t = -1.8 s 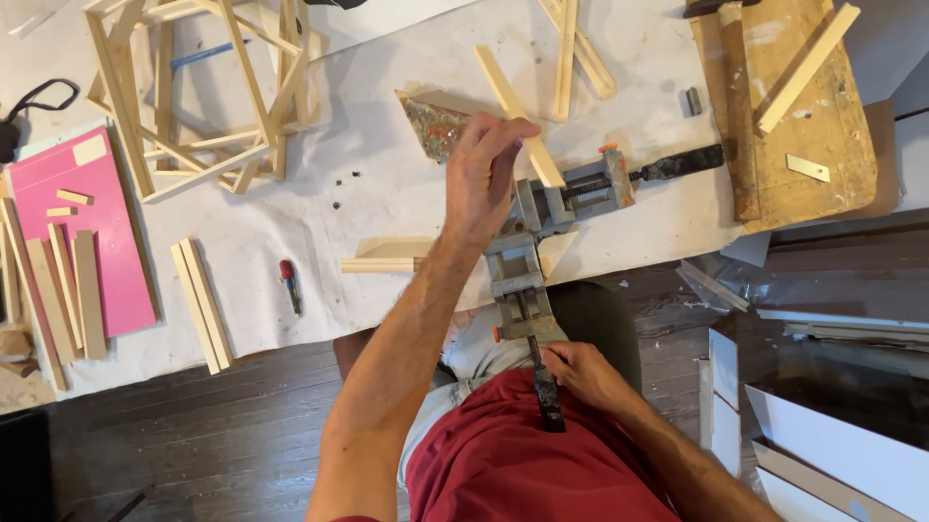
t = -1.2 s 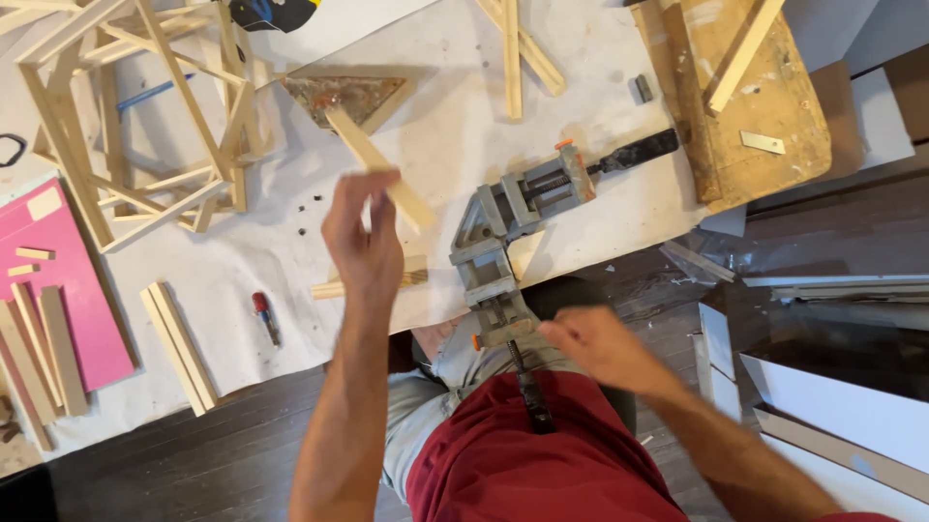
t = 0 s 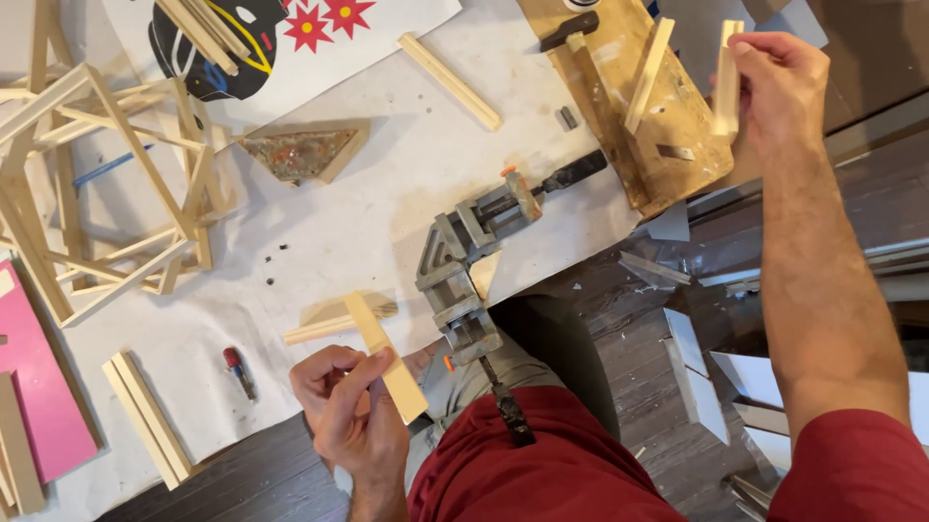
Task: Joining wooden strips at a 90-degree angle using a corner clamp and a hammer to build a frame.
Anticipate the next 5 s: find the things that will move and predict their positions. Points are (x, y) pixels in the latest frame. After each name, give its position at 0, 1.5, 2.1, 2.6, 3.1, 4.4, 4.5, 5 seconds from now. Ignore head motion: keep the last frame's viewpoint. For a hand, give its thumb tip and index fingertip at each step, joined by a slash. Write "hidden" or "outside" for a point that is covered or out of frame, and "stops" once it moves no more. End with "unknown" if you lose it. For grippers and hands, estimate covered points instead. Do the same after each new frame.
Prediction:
thin mitered wooden strip: (385, 357) (421, 355) (428, 280) (432, 238) (442, 214) stops
thin mitered wooden strip: (727, 78) (660, 80) (670, 55) (510, 249) (539, 288) (388, 331) stops
stack of mitered wooden strips: (337, 325) (337, 325) (337, 325) (337, 325) (337, 325) (345, 322) (346, 318) (391, 332)
left hand: (382, 353)/(386, 355) (419, 355)/(422, 350) (447, 302)/(457, 298) (441, 263)/(451, 263) (440, 226)/(454, 228) (315, 350)/(304, 303) (308, 342)/(314, 317) (401, 360)/(380, 325)
right hand: (732, 46)/(731, 46) (669, 53)/(683, 52) (695, 38)/(709, 20) (520, 211)/(521, 197) (561, 253)/(560, 246) (529, 334)/(524, 328) (524, 337)/(519, 331) (514, 349)/(512, 309)

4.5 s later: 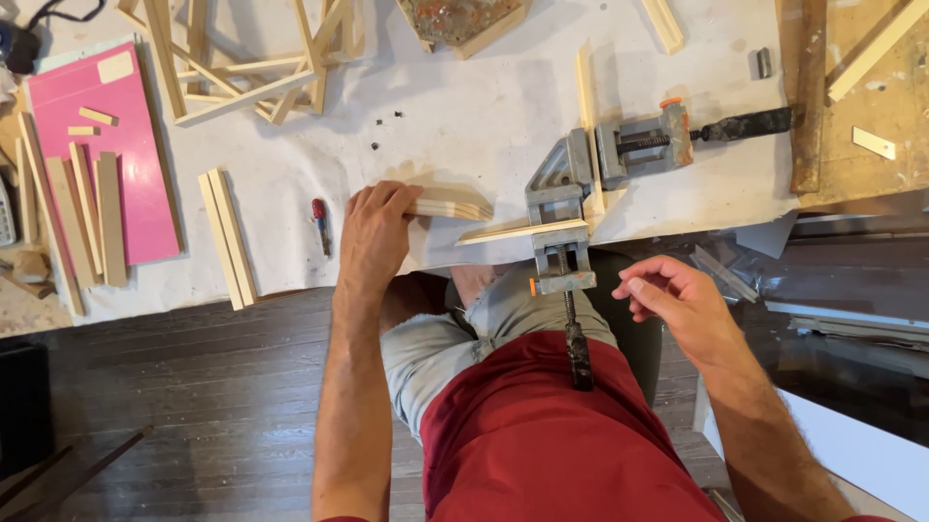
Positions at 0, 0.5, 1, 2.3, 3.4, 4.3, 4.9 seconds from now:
stack of mitered wooden strips: (440, 207) (493, 232) (540, 283) (565, 271) (554, 218) (573, 213) (573, 213)
paint-stained triangular wooden block: (460, 17) (460, 17) (460, 17) (460, 17) (460, 17) (482, 18) (565, 142)
left hand: (403, 216)/(417, 193) (502, 262)/(496, 220) (477, 279)/(509, 262) (530, 286)/(535, 260) (485, 224)/(499, 217) (420, 34)/outside (574, 186)/(543, 119)
right hand: (630, 284)/(623, 277) (622, 292)/(633, 251) (627, 152)/(623, 129) (611, 269)/(603, 252) (614, 216)/(611, 204) (688, 193)/(683, 190) (603, 68)/(605, 54)

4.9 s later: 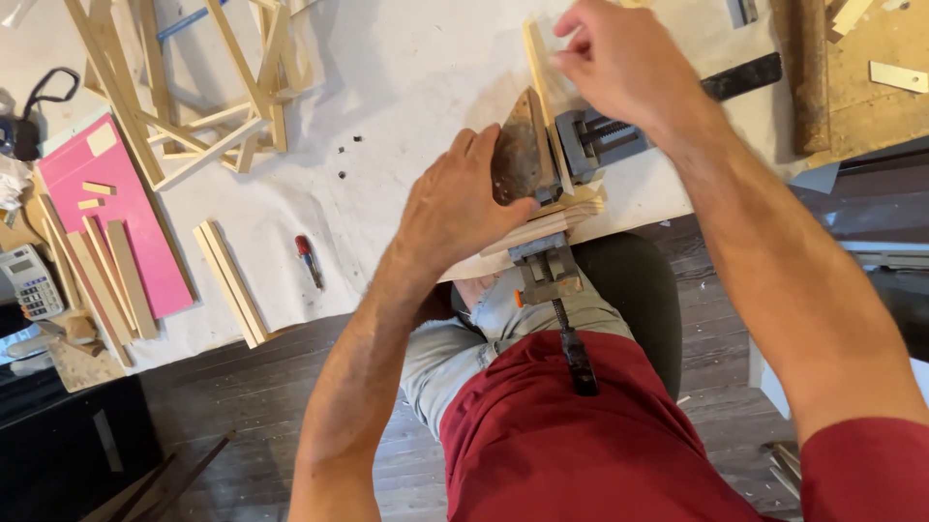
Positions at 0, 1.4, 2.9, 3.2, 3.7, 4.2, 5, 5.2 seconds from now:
left hand: (536, 202)/(496, 131) (473, 250)/(446, 169) (566, 205)/(502, 146) (565, 195)/(502, 152) stops
right hand: (552, 63)/(553, 44) (509, 139)/(501, 98) (605, 340)/(624, 318) (615, 336)/(610, 339) (624, 313)/(599, 336) (622, 304)/(578, 327) (557, 308)/(573, 331) (564, 302)/(579, 331)

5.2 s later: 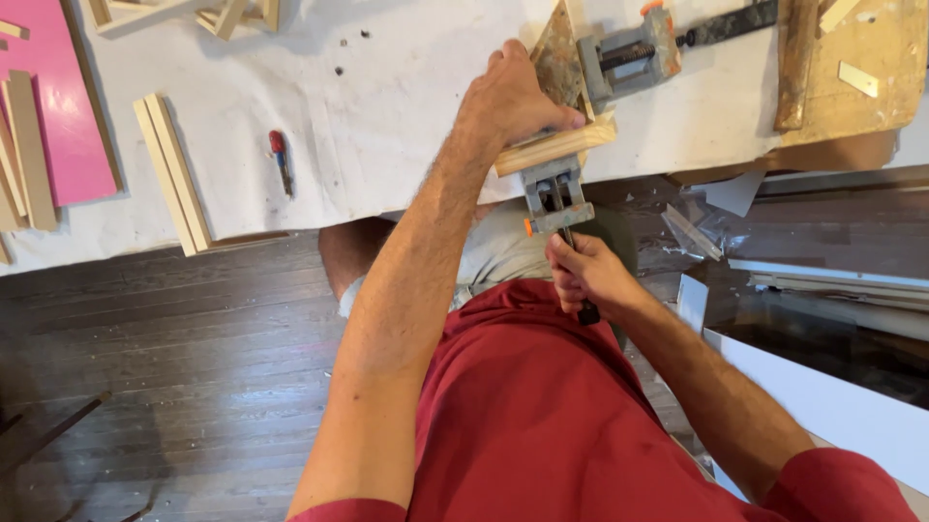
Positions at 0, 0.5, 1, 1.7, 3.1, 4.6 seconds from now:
metal corner clamp: (578, 123) (596, 132) (587, 131) (584, 140) (549, 154) (560, 109)
thin mitered wooden strip: (575, 43) (575, 43) (603, 31) (595, 56) (543, 64) (516, 48)
paint-stained triangular wooden block: (555, 65) (585, 90) (559, 96) (559, 96) (559, 96) (513, 109)
left hand: (585, 121)/(522, 66) (583, 157)/(563, 85) outside outside (551, 4)/(546, 5) (534, 69)/(509, 83)
right hand: (552, 235)/(561, 266) (615, 202)/(621, 205) (715, 104)/(713, 75) (716, 123)/(730, 81) (668, 87)/(681, 109) unknown

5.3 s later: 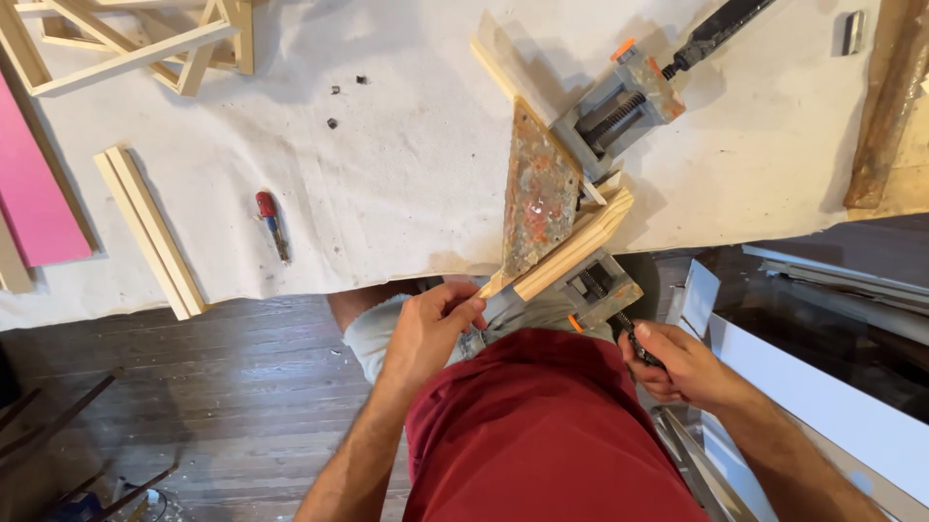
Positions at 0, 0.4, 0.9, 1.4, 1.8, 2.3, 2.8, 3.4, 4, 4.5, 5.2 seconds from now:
metal corner clamp: (592, 196) (588, 196) (590, 181) (593, 180) (589, 180) (589, 180) (589, 180) (589, 180) (558, 188) (573, 195) (580, 192)
thin mitered wooden strip: (520, 270) (517, 271) (523, 260) (528, 255) (526, 257) (534, 246) (537, 249) (518, 232) (493, 232) (496, 232) (505, 230)
stack of mitered wooden strips: (575, 246) (575, 246) (575, 246) (575, 246) (575, 246) (557, 255) (556, 261) (550, 247) stops
left hand: (483, 304)/(484, 297) (479, 296)/(485, 299) (484, 293)/(488, 300) (491, 285)/(497, 289) (495, 291)/(495, 283) (496, 286)/(493, 274) (495, 289)/(492, 273) (463, 266)/(463, 252) (450, 261)/(455, 249) (449, 270)/(455, 259) (464, 266)/(465, 259)
right hand: (640, 324)/(626, 358) (633, 330)/(639, 366) (634, 329)/(649, 345) (629, 333)/(649, 350) (626, 318)/(667, 268) (552, 270)/(586, 225) (553, 275)/(582, 232) (625, 338)/(630, 284) (598, 323)/(571, 334) (620, 334)/(603, 349) (629, 323)/(608, 353)

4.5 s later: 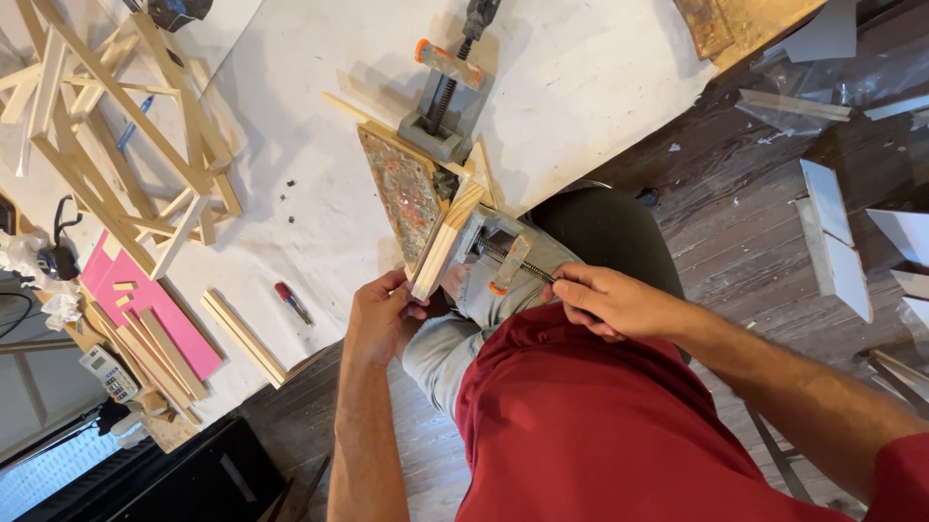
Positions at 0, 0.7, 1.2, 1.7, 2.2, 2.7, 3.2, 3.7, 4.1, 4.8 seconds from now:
metal corner clamp: (456, 186) (451, 181) (454, 177) (454, 181) (456, 183) (462, 179) (462, 179) (462, 179) (463, 177) (460, 205)
thin mitered wooden strip: (431, 241) (432, 236) (430, 238) (431, 238) (428, 236) (424, 231) (429, 227) (424, 234) (399, 238) (399, 238)
left hand: (411, 285)/(419, 275) (416, 278)/(422, 272) (413, 277)/(420, 274) (414, 277)/(421, 271) (396, 270)/(401, 265) (386, 265)/(394, 260) (390, 263)/(397, 258) (377, 276)/(392, 269) (515, 323)/(535, 297) (463, 323)/(462, 317)
right hand: (558, 283)/(553, 303) (557, 271)/(558, 305) (541, 290)/(563, 285) (547, 290)/(558, 304) (520, 319)/(540, 327) (523, 257)/(527, 250) (509, 208)/(493, 187) (544, 186)/(525, 158) (545, 69)/outside (540, 254)/(509, 210)

